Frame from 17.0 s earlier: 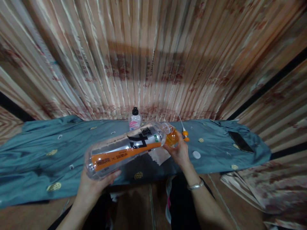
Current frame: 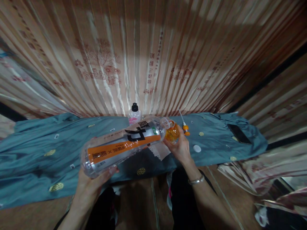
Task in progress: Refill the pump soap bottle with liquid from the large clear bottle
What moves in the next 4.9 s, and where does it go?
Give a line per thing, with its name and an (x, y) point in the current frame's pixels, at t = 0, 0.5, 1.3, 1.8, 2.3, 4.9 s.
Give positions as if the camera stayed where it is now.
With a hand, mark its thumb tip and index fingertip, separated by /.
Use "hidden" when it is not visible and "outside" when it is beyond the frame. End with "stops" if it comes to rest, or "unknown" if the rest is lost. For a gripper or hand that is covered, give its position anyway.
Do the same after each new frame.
left hand: (119, 163)/(103, 142) (114, 165)/(90, 138) (116, 168)/(85, 139) (114, 170)/(85, 138) (118, 168)/(86, 138) unknown

